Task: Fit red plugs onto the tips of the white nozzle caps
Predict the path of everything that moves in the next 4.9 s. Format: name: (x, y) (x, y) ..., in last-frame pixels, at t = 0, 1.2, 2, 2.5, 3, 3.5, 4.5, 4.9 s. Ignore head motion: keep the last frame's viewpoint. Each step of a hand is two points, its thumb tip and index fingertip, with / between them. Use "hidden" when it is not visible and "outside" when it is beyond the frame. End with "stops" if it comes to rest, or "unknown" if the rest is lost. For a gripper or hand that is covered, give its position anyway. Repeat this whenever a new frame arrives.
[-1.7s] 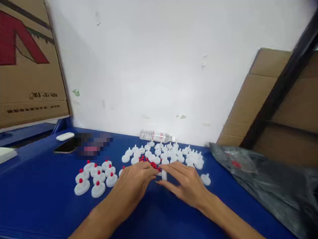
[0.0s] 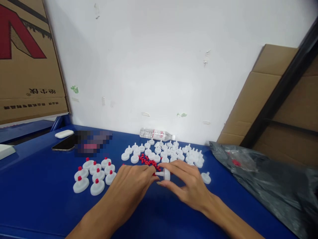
white nozzle cap: (166, 175) (158, 173) hidden hidden hidden hidden hidden hidden
white nozzle cap: (206, 178) (206, 178) (205, 173) (174, 161) (168, 167) (170, 169) (167, 174) (198, 153)
small red plug: hidden hidden hidden hidden (160, 166) hidden hidden (195, 149)
left hand: (154, 174)/(149, 182) (154, 169)/(155, 175) (139, 171)/(144, 170) (138, 170)/(141, 172) (155, 164)/(156, 166) (159, 165)/(164, 168) (155, 175)/(159, 182) (155, 170)/(155, 177)
right hand: (163, 183)/(161, 166) (156, 185)/(155, 159) (201, 171)/(203, 170) (173, 163)/(171, 157) (164, 173)/(165, 161) (166, 175)/(168, 163) (165, 179)/(163, 168) (194, 151)/(197, 151)

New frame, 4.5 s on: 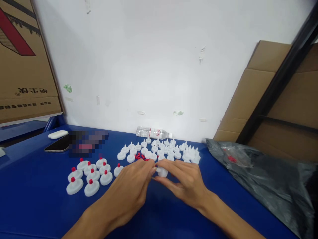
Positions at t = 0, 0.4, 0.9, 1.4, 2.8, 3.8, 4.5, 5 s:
white nozzle cap: (161, 172) (194, 151) (203, 172) stops
white nozzle cap: hidden hidden (196, 159) (189, 160) (168, 169) (170, 174) (165, 172) (164, 174)
small red plug: hidden (190, 146) (205, 166) stops
small red plug: hidden hidden hidden hidden (157, 169) (163, 179) stops
left hand: (150, 174)/(154, 180) (150, 168)/(151, 176) (144, 177)/(153, 171) (142, 176)/(151, 172) (151, 173)/(162, 163) (157, 176)/(166, 187) (162, 185)/(165, 180) (163, 182)/(162, 179)
right hand: (160, 177)/(157, 166) (190, 148)/(193, 148) (198, 161)/(196, 159) (186, 158)/(188, 160) (164, 178)/(160, 161) (166, 183)/(157, 170) (163, 160)/(157, 169) (163, 164)/(154, 174)

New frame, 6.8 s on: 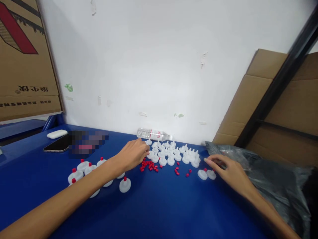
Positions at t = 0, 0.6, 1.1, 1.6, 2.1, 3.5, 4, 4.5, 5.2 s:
white nozzle cap: hidden (159, 177) (162, 165) (164, 165) (163, 169) hidden hidden hidden hidden
white nozzle cap: (123, 157) (123, 157) (123, 157) (123, 157) (123, 157) (123, 157) (123, 157) (126, 156) (161, 165)
small red plug: (216, 155) (215, 162) (214, 170) stops
small red plug: (190, 171) (179, 167) (167, 163) (169, 166) (171, 168) hidden hidden hidden hidden
small red plug: (187, 175) (187, 175) hidden hidden hidden hidden hidden hidden (169, 163)
left hand: (148, 151)/(145, 154) (162, 181)/(159, 173) (161, 170)/(164, 163) (162, 170)/(167, 162) (166, 174)/(170, 168) (126, 152)/(123, 151) (134, 142)/(128, 148) (127, 157)/(126, 152) (161, 170)/(162, 162)
right hand: (206, 162)/(206, 163) (191, 168)/(189, 167) (167, 164)/(169, 164) (167, 165)/(171, 167) (168, 171)/(172, 173) (187, 168)/(187, 172) (176, 165)/(172, 162) (174, 169)/(170, 168) (172, 163)/(170, 164)

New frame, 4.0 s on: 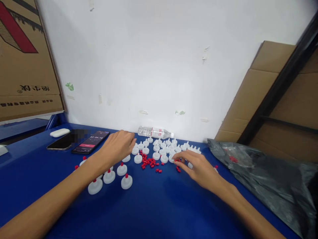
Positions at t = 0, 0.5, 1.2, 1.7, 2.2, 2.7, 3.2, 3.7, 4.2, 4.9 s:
white nozzle cap: (126, 158) (127, 154) (162, 162) (163, 160) (166, 165) (164, 157) (176, 164) (188, 171) stops
white nozzle cap: (138, 159) (138, 159) hidden hidden hidden hidden (138, 158) (138, 158) (144, 152) (159, 164)
left hand: (135, 140)/(129, 146) (128, 155)/(127, 150) (162, 168)/(163, 159) (164, 167)/(168, 155) (170, 174)/(170, 159) (166, 164)/(165, 151) (143, 155)/(136, 155) (139, 160)/(136, 158) (143, 155)/(143, 149) (157, 168)/(160, 162)
right hand: (178, 162)/(173, 160) (175, 166)/(171, 165) (173, 161)/(171, 161) (173, 161)/(172, 163) (175, 162)/(177, 176) (174, 157)/(178, 169) (189, 153)/(197, 163) (183, 162)/(190, 165) (180, 171)/(181, 172) (174, 169)/(170, 171)

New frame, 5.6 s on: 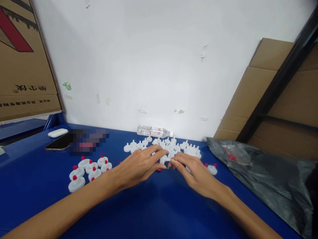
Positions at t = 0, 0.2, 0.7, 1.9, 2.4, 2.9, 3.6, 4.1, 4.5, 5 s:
white nozzle cap: (163, 159) (164, 162) (166, 166) (174, 177) stops
white nozzle cap: (127, 148) (127, 148) (127, 148) hidden (136, 138) (154, 151) (164, 160) (165, 161) (184, 154) (180, 163)
small red plug: hidden hidden hidden hidden (177, 166) (175, 164) (172, 159) (171, 161) (182, 149) (181, 157)
left hand: (165, 166)/(169, 156) (165, 168)/(170, 158) (170, 174)/(174, 161) unknown
right hand: (174, 162)/(170, 169) (173, 163)/(176, 175) (176, 168)/(178, 177) (188, 150)/(189, 153) (179, 164)/(176, 165) (179, 155)/(172, 152) (170, 161)/(173, 163) (170, 161)/(174, 163) (185, 151)/(182, 150) (181, 158)/(179, 159)

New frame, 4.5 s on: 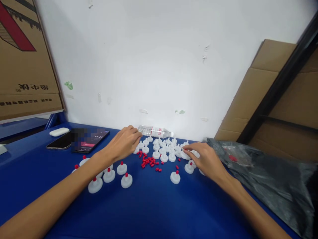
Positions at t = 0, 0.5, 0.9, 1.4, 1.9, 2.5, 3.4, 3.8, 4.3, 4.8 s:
white nozzle cap: (185, 154) (181, 163) stops
white nozzle cap: (136, 150) (136, 149) (136, 148) (137, 146) (148, 142) (158, 150) (166, 161) (166, 163) (207, 146) (209, 163)
small red plug: (183, 149) (182, 157) stops
left hand: (141, 137)/(143, 138) (138, 146)/(140, 142) (136, 150)/(141, 143) (138, 148)/(137, 145) (148, 147)/(152, 139) (158, 155)/(164, 148) (169, 169)/(169, 158) (173, 173)/(171, 161) (140, 138)/(137, 142) (157, 160)/(157, 160)
right hand: (186, 151)/(183, 150) (182, 159)/(180, 159) (184, 155)/(182, 155) (198, 149)/(200, 153) (175, 167)/(172, 166) (177, 164)/(177, 165) (174, 161)/(174, 160) (175, 163)/(172, 164) (211, 145)/(211, 148) (200, 150)/(202, 153)

